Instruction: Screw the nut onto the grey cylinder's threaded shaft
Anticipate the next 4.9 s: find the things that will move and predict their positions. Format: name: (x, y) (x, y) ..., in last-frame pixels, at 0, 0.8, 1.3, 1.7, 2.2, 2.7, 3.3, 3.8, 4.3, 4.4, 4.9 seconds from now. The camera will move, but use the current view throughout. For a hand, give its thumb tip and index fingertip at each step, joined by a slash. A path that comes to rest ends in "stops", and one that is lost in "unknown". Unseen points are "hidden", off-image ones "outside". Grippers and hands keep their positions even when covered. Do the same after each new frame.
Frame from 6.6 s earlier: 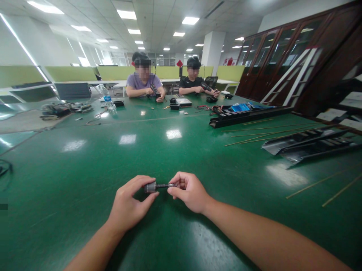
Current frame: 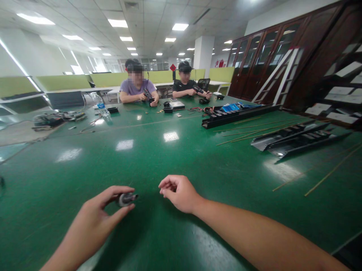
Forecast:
grey cylinder with threaded shaft: (126, 199) (147, 201) stops
left hand: (131, 207)/(130, 193) (150, 204)/(149, 197) stops
right hand: (162, 194)/(159, 189) (162, 204)/(156, 193) (158, 206)/(155, 197) (157, 205)/(154, 198) (157, 204)/(155, 199) (157, 205)/(155, 200) (157, 204)/(155, 201) (157, 205)/(155, 201) (157, 205)/(156, 202) (157, 204)/(156, 202) (155, 208)/(156, 202)

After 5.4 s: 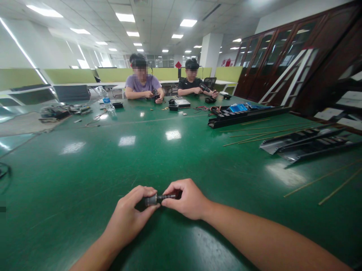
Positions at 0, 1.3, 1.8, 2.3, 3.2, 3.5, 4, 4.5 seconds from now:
grey cylinder with threaded shaft: (153, 200) (150, 198) (150, 198) (149, 197) (148, 196) (147, 195) stops
small metal nut: (161, 198) (164, 195) (165, 195) (165, 194) (166, 193) stops
left hand: (157, 203)/(155, 197) (153, 202)/(152, 195) (153, 201)/(151, 195) (151, 201)/(150, 194) (150, 200)/(148, 194) (149, 200)/(148, 192) stops
right hand: (163, 204)/(163, 201) (164, 201)/(164, 199) (165, 201)/(165, 198) (165, 198)/(166, 197) (166, 197)/(166, 195) stops

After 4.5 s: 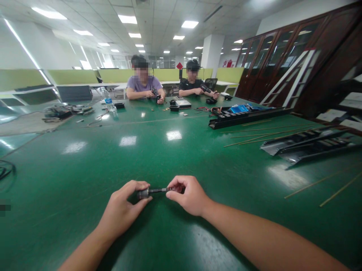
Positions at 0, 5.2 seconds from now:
grey cylinder with threaded shaft: (146, 193) (132, 192)
left hand: (149, 197)/(147, 189) (138, 200)/(137, 187)
right hand: (167, 194)/(168, 192) (169, 198)/(161, 188)

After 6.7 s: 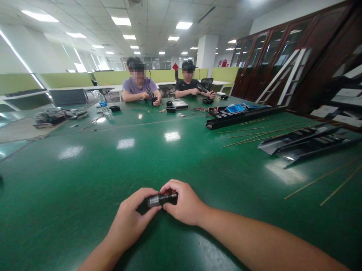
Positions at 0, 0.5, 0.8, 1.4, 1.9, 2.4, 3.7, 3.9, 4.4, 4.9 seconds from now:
right hand: (167, 205)/(161, 197) (165, 205)/(161, 197) (164, 207)/(162, 198) (163, 208)/(163, 204) (162, 210)/(164, 206) (162, 211)/(164, 206) (162, 209)/(164, 206) (162, 208)/(165, 206) (162, 208)/(164, 205) (162, 205)/(165, 203)

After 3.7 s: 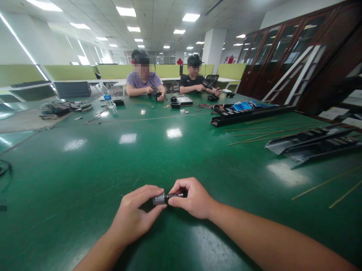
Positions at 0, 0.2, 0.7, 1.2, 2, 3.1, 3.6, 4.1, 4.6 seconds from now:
grey cylinder with threaded shaft: (161, 199) (160, 198) (159, 198) (159, 196) (157, 194) (156, 193) (155, 192) stops
small metal nut: (168, 197) (168, 197) (167, 197) (168, 194) (171, 191) (172, 190) (172, 189) stops
left hand: (163, 204)/(164, 194) (163, 204)/(164, 194) (162, 203)/(163, 193) (161, 201)/(162, 190) (159, 199)/(160, 187) (158, 198)/(158, 187) (157, 198)/(157, 186) stops
right hand: (169, 202)/(170, 200) (169, 202)/(171, 200) (168, 202)/(171, 198) (169, 199)/(171, 197) (170, 196)/(173, 194) (171, 194)/(174, 193) stops

